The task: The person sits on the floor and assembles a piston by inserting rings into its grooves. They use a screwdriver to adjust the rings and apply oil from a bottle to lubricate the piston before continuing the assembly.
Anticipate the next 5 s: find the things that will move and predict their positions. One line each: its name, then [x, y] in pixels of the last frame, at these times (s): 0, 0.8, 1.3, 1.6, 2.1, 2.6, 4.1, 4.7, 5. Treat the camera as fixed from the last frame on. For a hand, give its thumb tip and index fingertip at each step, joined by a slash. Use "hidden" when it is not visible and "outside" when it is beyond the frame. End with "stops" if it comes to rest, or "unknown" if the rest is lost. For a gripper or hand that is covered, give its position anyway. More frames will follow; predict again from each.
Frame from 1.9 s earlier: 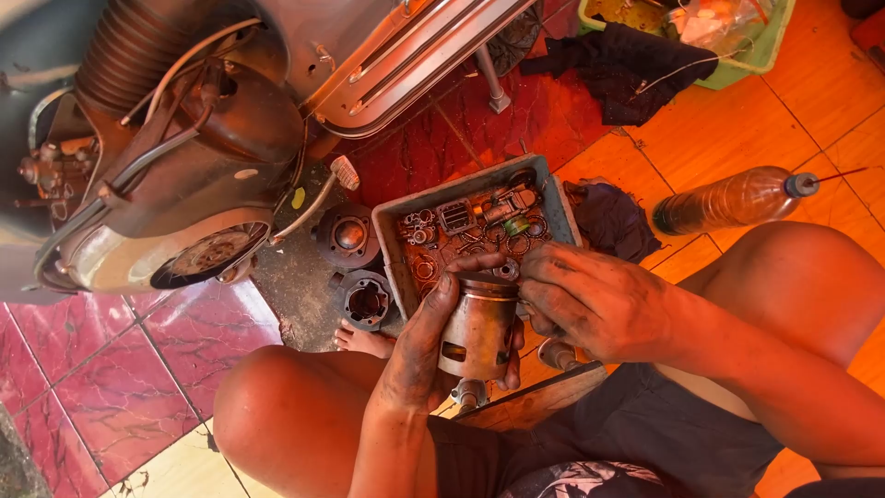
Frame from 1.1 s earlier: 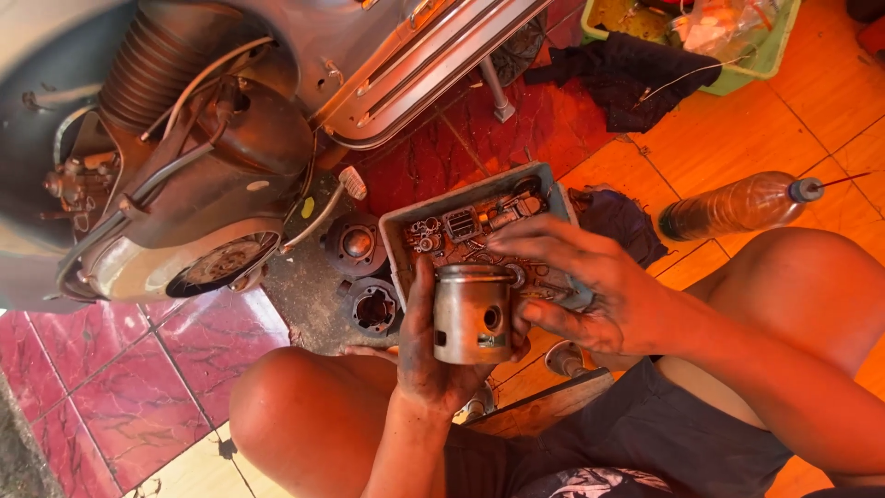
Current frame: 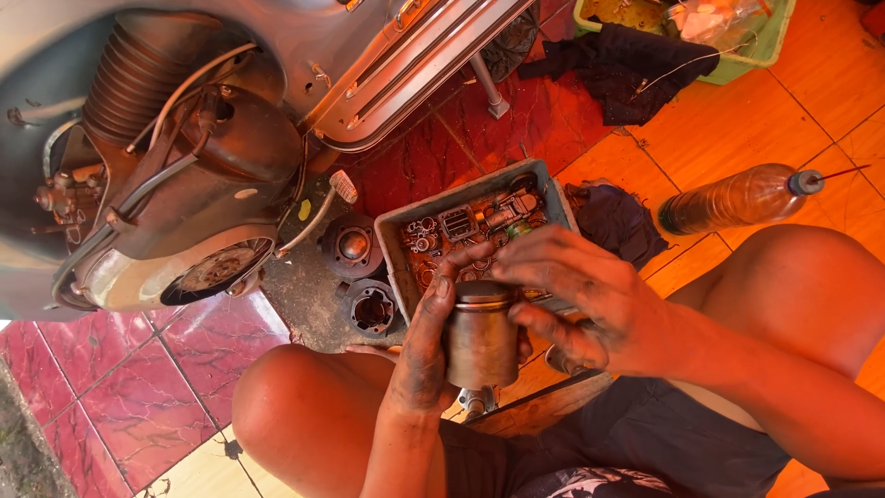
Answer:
metal piston: [483, 335] [499, 293] [505, 276] [504, 282] [498, 283] [526, 332] [506, 301] [524, 318] [523, 350]
left hand: [450, 285]/[493, 253] [467, 313]/[432, 263] [488, 305]/[460, 299] [471, 303]/[460, 308] [460, 297]/[442, 298] [492, 370]/[485, 295] [470, 320]/[454, 285] [478, 356]/[451, 289] [484, 413]/[474, 303]
right hand: [518, 321]/[499, 275] [492, 351]/[481, 223] [487, 326]/[521, 218] [481, 323]/[521, 224] [476, 328]/[494, 223] [550, 306]/[490, 285] [500, 354]/[515, 274] [539, 301]/[490, 294] [534, 304]/[470, 329]

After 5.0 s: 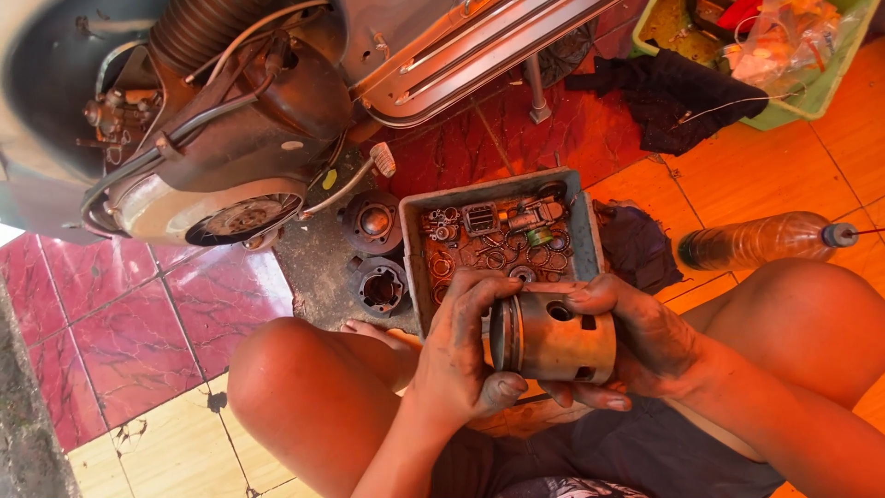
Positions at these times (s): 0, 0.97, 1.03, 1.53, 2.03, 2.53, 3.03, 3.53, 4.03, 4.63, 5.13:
metal piston: [553, 336] [611, 369] [614, 376] [591, 380] [600, 373] [616, 349] [612, 367] [615, 332] [544, 312] [530, 302] [550, 339]
left hand: [514, 386]/[512, 283] [555, 406]/[571, 384] [565, 418]/[575, 396] [550, 430]/[555, 396] [558, 424]/[550, 392] [559, 415]/[569, 379] [568, 414]/[556, 386] [597, 402]/[583, 314] [547, 360]/[508, 265] [491, 319]/[487, 276] [505, 375]/[515, 255]
right hand: [569, 295]/[495, 311] [623, 350]/[565, 338] [614, 365]/[567, 349] [577, 367]/[543, 357] [600, 377]/[557, 354] [633, 336]/[578, 286] [622, 374]/[580, 316] [597, 274]/[540, 309] [594, 280]/[536, 257] [545, 338]/[525, 236] [598, 367]/[516, 236]

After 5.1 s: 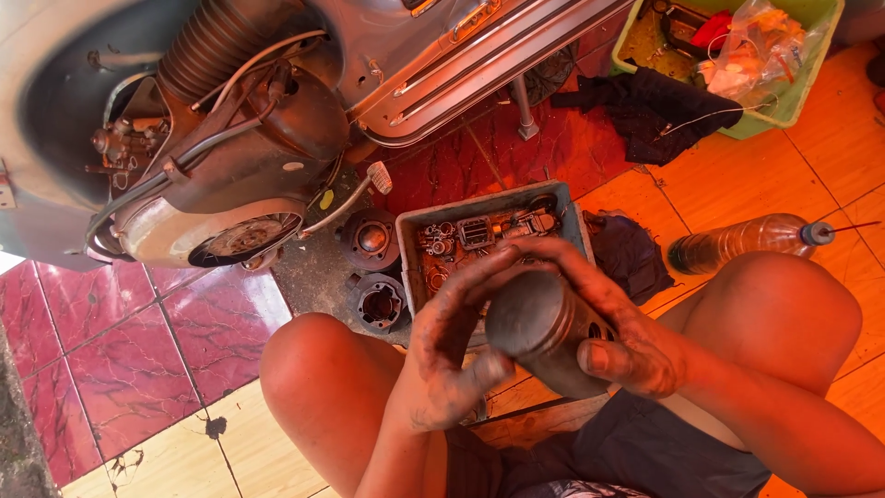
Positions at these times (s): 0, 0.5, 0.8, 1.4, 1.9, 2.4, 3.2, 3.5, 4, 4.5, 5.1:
metal piston: [548, 332] [551, 366] [562, 356] [544, 296] [537, 302] [532, 296] [319, 320] [306, 323] [319, 320] [304, 330] [302, 329]
left hand: [507, 365]/[511, 257] [526, 413]/[524, 318] [533, 396]/[528, 311] [500, 324]/[515, 249] [485, 324]/[511, 264] [479, 324]/[505, 257] [242, 319]/[321, 247] [218, 337]/[317, 280] [259, 340]/[308, 269] [239, 337]/[301, 272] [229, 345]/[291, 283]
right hand: [592, 352]/[511, 240] [577, 391]/[484, 279] [567, 390]/[498, 276] [536, 345]/[548, 257] [531, 352]/[550, 279] [523, 341]/[549, 269] [513, 323]/[511, 329] [566, 310]/[561, 309] [535, 289]/[540, 291] [494, 290]/[486, 287] [463, 298]/[471, 300]

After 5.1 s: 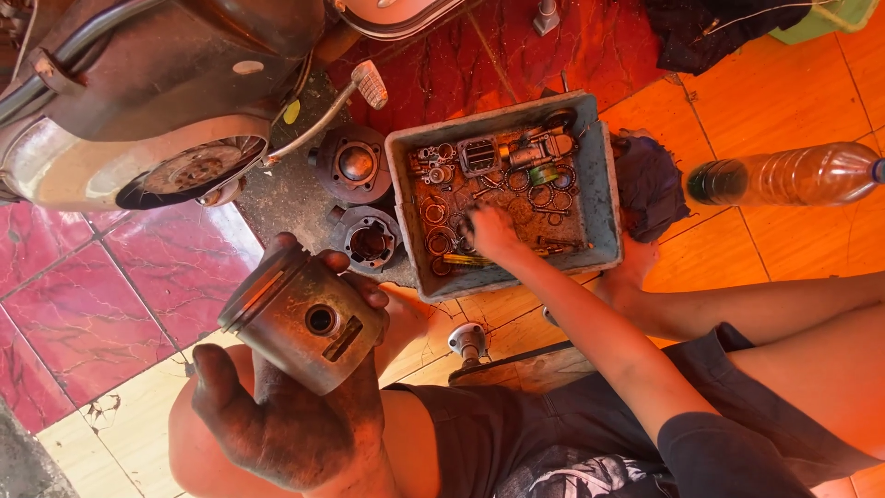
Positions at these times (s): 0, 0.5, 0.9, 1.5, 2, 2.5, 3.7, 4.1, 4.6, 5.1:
metal piston: [304, 318] [273, 348] [274, 342] [208, 356] hidden hidden hidden [329, 302] [422, 321] [427, 336]
long flathead screwdriver: hidden hidden hidden hidden hidden hidden hidden hidden outside [629, 267]
small dark greasy rag: [647, 185] [647, 185] [647, 185] [688, 189] [666, 157] [646, 212] [662, 193] stops
left hand: [200, 356]/[279, 251] [213, 366]/[263, 269] [199, 358]/[260, 278] [198, 364]/[214, 290] [464, 286]/[379, 266] [461, 282]/[372, 267] [468, 298]/[406, 282] [278, 280]/[333, 239] [360, 304]/[443, 245] [352, 290]/[476, 259]
right hand: [464, 228]/[472, 230] [558, 228]/[556, 212] [542, 218]/[549, 204] [656, 168]/[649, 170] [650, 189]/[667, 164] [721, 166]/[723, 178] [578, 197]/[579, 198] [636, 171]/[625, 163] outside [701, 308]/[647, 259]

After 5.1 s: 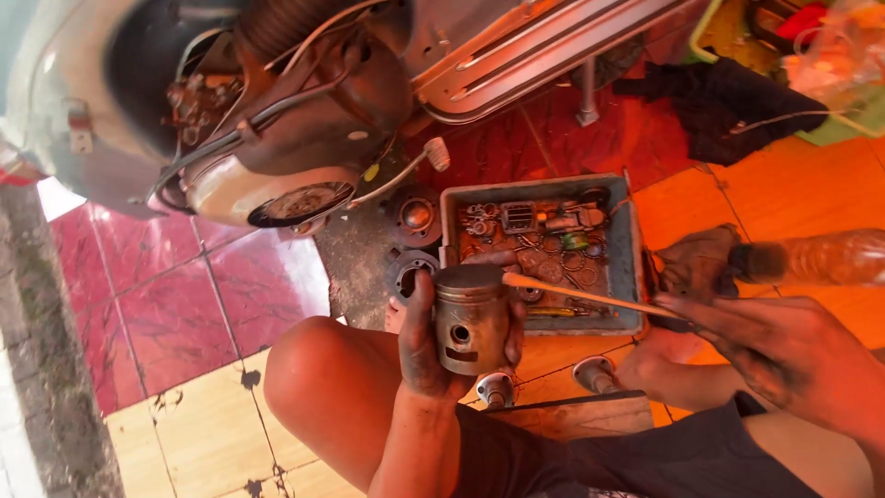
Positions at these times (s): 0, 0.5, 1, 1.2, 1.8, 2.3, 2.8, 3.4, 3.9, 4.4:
metal piston: [472, 320] [472, 317] [462, 299] [467, 297] [484, 290] [479, 286] [503, 282] [538, 306] [517, 284] [535, 262]
long flathead screwdriver: [650, 310] [653, 325] [643, 323] [632, 319] [642, 314] [635, 325] [669, 277] [660, 287] [658, 303] [624, 281]
left hand: [424, 275]/[515, 270] [447, 292]/[499, 267] [486, 304]/[463, 266] [492, 305]/[456, 284] [505, 298]/[478, 256] [498, 290]/[467, 258] [536, 288]/[494, 264] [572, 332]/[500, 256] [508, 284]/[476, 248] [518, 256]/[496, 223]
right hand: [715, 354]/[665, 303] [732, 391]/[697, 321] [710, 368]/[668, 314] [684, 364]/[647, 313] [698, 359]/[655, 304] [692, 372]/[647, 318] [694, 322]/[677, 283] [678, 326]/[649, 295] [578, 352]/[580, 267] [551, 310]/[565, 250]

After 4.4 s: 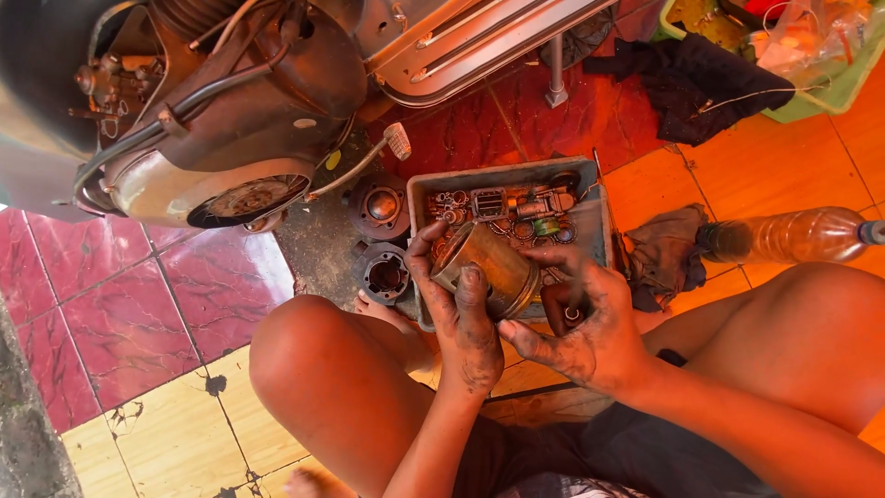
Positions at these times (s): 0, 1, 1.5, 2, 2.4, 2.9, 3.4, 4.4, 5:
metal piston: [487, 273] [493, 276] [492, 277] [514, 265] [510, 282] [513, 266] [508, 271] [535, 265] [535, 323]
long flathead screwdriver: [578, 288] [609, 275] [578, 264] [601, 249] [587, 262] [570, 279] [564, 305] [633, 243] [587, 256]
left hand: [466, 271]/[445, 233] [496, 270]/[459, 222] [495, 272]/[467, 225] [502, 297]/[460, 203] [485, 315]/[448, 223] [507, 324]/[465, 227] [497, 327]/[468, 233] [512, 320]/[510, 306] [545, 418]/[529, 288]
right hand: [506, 322]/[518, 258] [530, 311]/[528, 255] [523, 302]/[521, 260] [554, 248]/[509, 280] [543, 291]/[510, 291] [531, 295]/[531, 197] [521, 311]/[505, 239] [559, 242]/[546, 304] [532, 265]/[533, 318]

